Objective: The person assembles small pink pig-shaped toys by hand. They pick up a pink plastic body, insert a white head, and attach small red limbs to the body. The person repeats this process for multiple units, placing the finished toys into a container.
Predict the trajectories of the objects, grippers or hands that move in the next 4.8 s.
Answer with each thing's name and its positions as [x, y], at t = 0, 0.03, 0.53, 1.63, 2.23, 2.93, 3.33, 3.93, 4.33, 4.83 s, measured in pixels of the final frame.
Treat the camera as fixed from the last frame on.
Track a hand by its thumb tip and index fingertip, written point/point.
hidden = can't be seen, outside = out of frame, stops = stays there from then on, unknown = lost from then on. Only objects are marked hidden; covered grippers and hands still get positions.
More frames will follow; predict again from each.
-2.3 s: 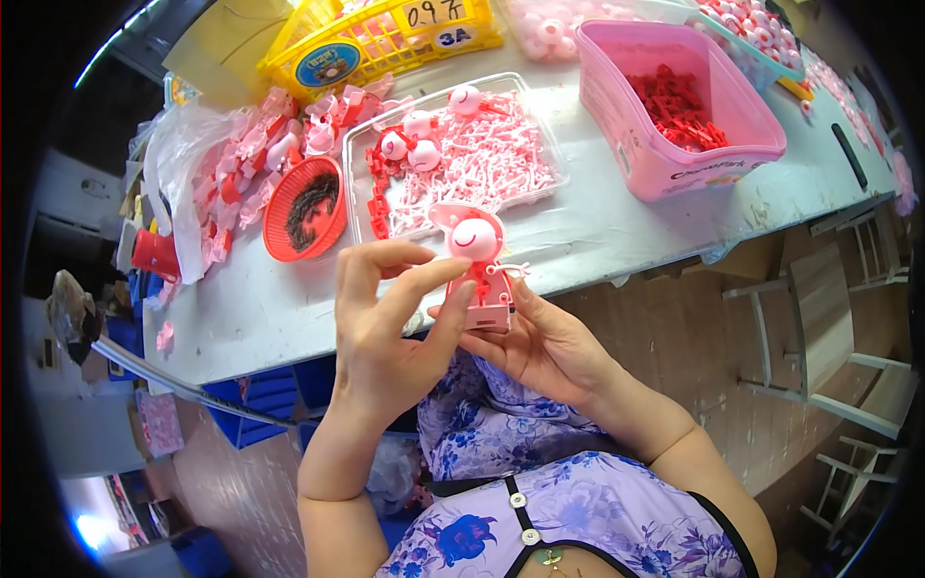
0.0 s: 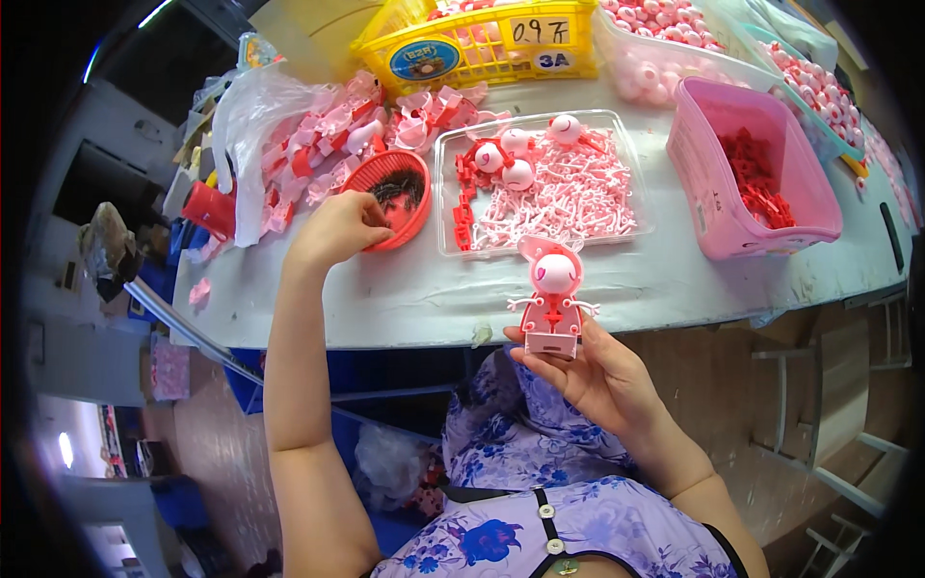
pink and red pig toy body with arms: [554, 299] [552, 299] [551, 304] [553, 304] [548, 306] [551, 309] [547, 304] [525, 310] [535, 311] [544, 308]
small dark metal spring: hidden hidden hidden hidden hidden hidden [385, 208] [533, 323] [539, 331] [540, 326]
left hand: [382, 230]/[377, 224] [384, 233]/[378, 226] [404, 215]/[399, 180] [394, 215]/[391, 207] [371, 208]/[372, 204] [388, 216]/[387, 212] [373, 197]/[371, 194] [504, 336]/[523, 314] [512, 337]/[525, 323] [524, 333]/[550, 296]
right hand: [585, 320]/[542, 303] [584, 319]/[541, 303] [584, 322]/[540, 309] [586, 319]/[544, 308] [582, 323]/[538, 310] [583, 325]/[542, 312] [578, 326]/[536, 308] [561, 329]/[518, 312] [566, 333]/[521, 309] [574, 331]/[518, 309]

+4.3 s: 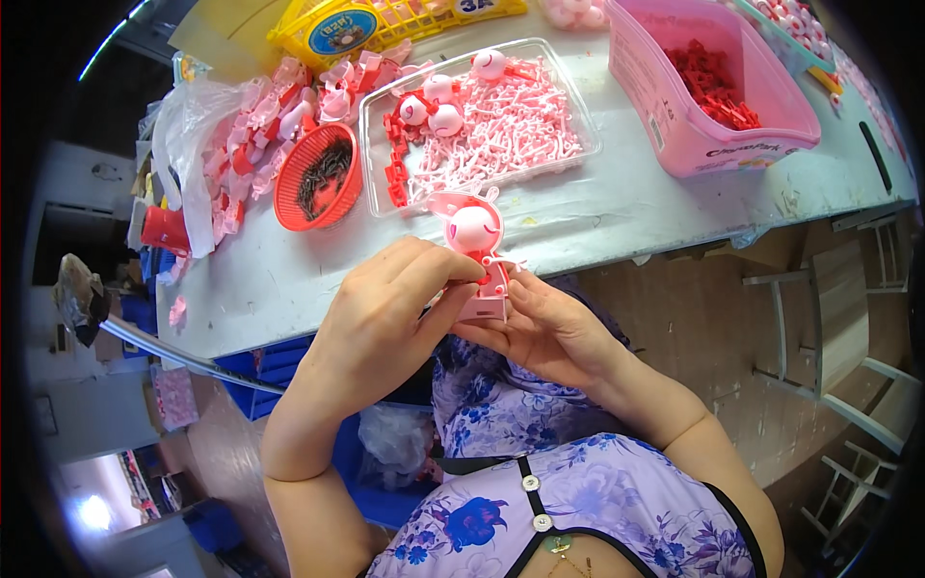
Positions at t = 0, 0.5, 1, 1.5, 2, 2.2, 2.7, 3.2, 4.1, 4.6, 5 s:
pink and red pig toy body with arms: [478, 259] [488, 253] [504, 245] [484, 254] [468, 263] [466, 265] [466, 262] [465, 265] [412, 226] stops
pink and red pig front shell: hidden hidden hidden [243, 237] [277, 251] [277, 240] [278, 244] [274, 246] [334, 235] [333, 227] [350, 224]
small dark metal spring: [483, 279] [488, 273] [505, 268] [484, 276] [469, 285] [467, 286] [466, 283] [464, 285] hidden hidden hidden
left hand: [455, 290]/[464, 273] [462, 283]/[478, 237] [266, 191]/[267, 165] [229, 235]/[228, 226] [267, 233]/[272, 219] [250, 227]/[246, 205] [290, 248]/[266, 235] [291, 254]/[265, 244] [354, 317]/[312, 240] [355, 312]/[312, 237] [375, 306]/[320, 238]
right hand: [514, 277]/[466, 259] [523, 274]/[465, 260] [540, 276]/[480, 257] [516, 279]/[461, 266] [506, 280]/[446, 270] [506, 284]/[445, 272] [497, 292]/[444, 271] [497, 300]/[441, 269] [410, 289]/[400, 226] [403, 311]/[399, 224] [406, 305]/[404, 221]

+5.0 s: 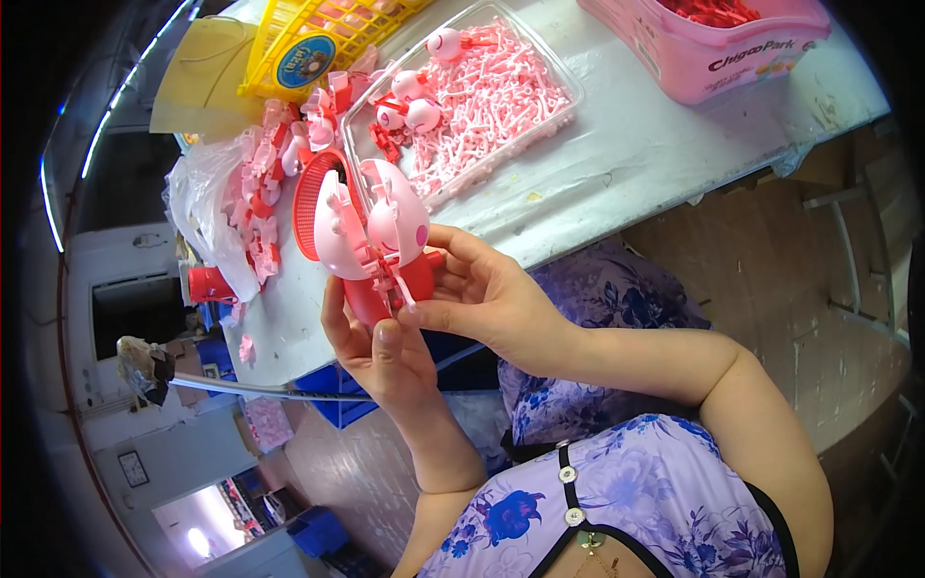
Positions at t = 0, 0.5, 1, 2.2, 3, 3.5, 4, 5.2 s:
pink and red pig toy body with arms: [400, 236] [396, 242] [407, 243] [458, 304] [586, 412] [588, 424] [590, 429] [592, 355]
pink and red pig front shell: [348, 251] [341, 257] [374, 248] [441, 294] [587, 404] [588, 416] [589, 423] [594, 349]
left hand: [383, 328]/[325, 273] [377, 336]/[320, 281] [391, 331]/[339, 278] [474, 337]/[405, 301] [580, 443]/[570, 395] [587, 450]/[571, 408] [593, 449]/[580, 415] [576, 375]/[575, 349]
right hand: [410, 322]/[398, 234] [410, 329]/[395, 242] [417, 314]/[405, 238] [483, 352]/[462, 277] [606, 416]/[595, 384] [602, 435]/[591, 402] [612, 440]/[599, 410] [615, 308]/[586, 298]

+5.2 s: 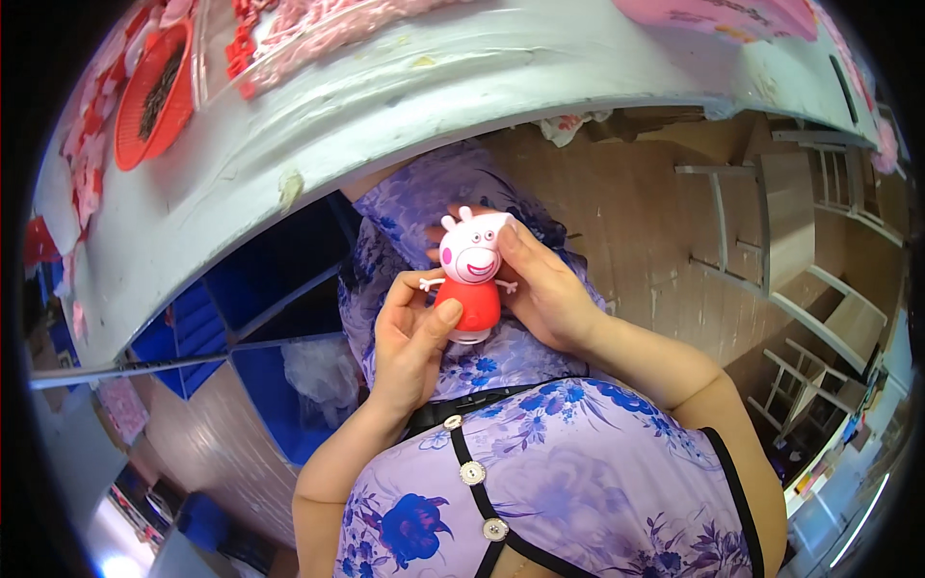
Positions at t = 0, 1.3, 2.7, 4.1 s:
pink and red pig toy body with arms: [470, 282] [468, 330] [498, 367] [476, 350]
pink and red pig front shell: [470, 275] [457, 319] [497, 352] [474, 339]
left hand: [451, 306]/[445, 275] [455, 358]/[449, 288] [484, 363]/[472, 349] [474, 370]/[469, 323]
right hand: [506, 221]/[459, 213] [452, 341]/[455, 298] [511, 334]/[495, 326] [501, 373]/[488, 316]

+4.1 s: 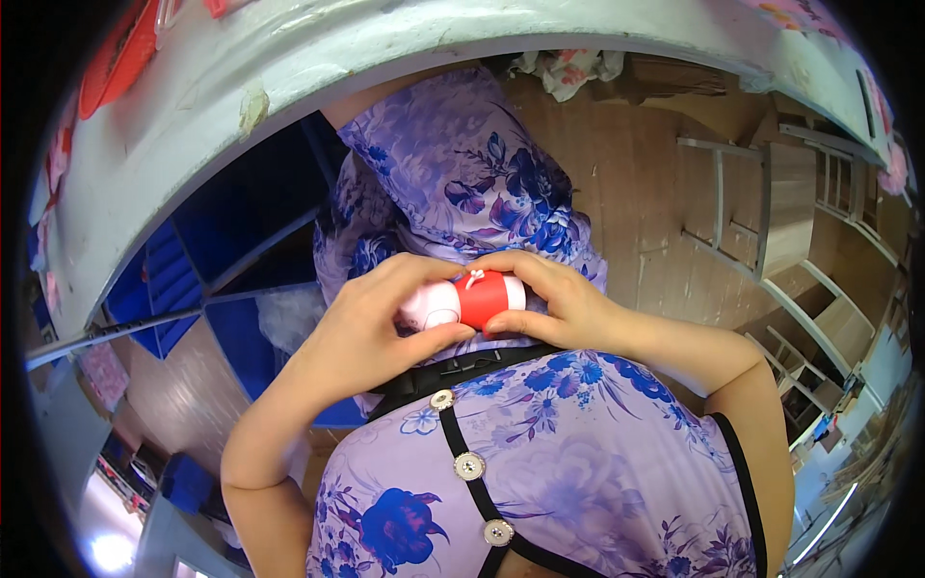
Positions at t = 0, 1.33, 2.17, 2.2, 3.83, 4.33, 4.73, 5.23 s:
pink and red pig toy body with arms: [462, 306] [442, 273] outside [301, 6] hidden hidden hidden hidden
pink and red pig front shell: [461, 293] [437, 252] outside outside hidden hidden hidden hidden
left hand: [460, 330]/[456, 275] [406, 252]/[401, 190] [341, 99]/[267, 8] [340, 104]/[268, 15] unknown
right hand: [490, 333]/[477, 268] [472, 326]/[438, 213] outside outside [418, 168]/[395, 146] [411, 171]/[389, 150] stops

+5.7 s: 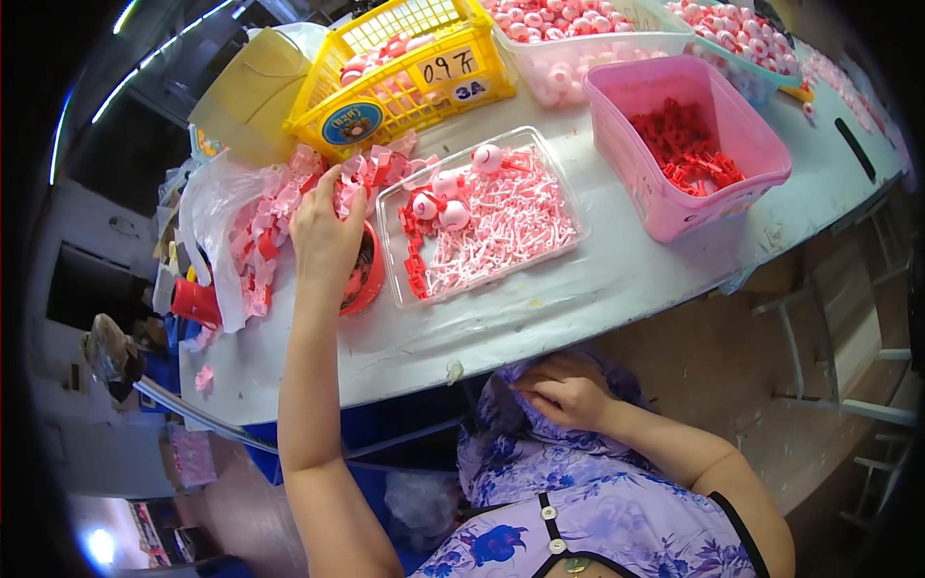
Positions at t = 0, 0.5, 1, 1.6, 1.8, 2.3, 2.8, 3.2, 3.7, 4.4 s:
pink pig shell with ring-shaped head opening: [347, 195] [361, 156] [558, 253] [534, 307] [537, 310] [529, 296] [519, 302] [521, 306] [529, 302] [535, 301]
small red plastic lever piece: hidden hidden hidden [424, 261] [422, 252] [423, 243] [516, 322] [526, 316] [531, 316] [536, 313]
pale pink eye ball with red stem: [454, 215] [454, 215] [454, 215] [454, 215] [454, 215] [454, 215] [454, 215] [454, 215] [410, 251] [347, 308]
left hand: [363, 191]/[343, 175] [382, 201]/[359, 184] [541, 331]/[521, 276] [408, 264]/[421, 253] [411, 261]/[419, 248] [425, 253]/[414, 238] [502, 337]/[503, 318] [514, 332]/[524, 314] [454, 232]/[466, 203] [363, 312]/[341, 301]
right hand: [529, 400]/[519, 388] [540, 400]/[528, 388] [575, 267]/[533, 240] [560, 320]/[527, 289] [561, 323]/[527, 292] [552, 305]/[518, 282] [555, 307]/[510, 299] [555, 305]/[514, 285] [564, 306]/[521, 291] [570, 302]/[527, 293]

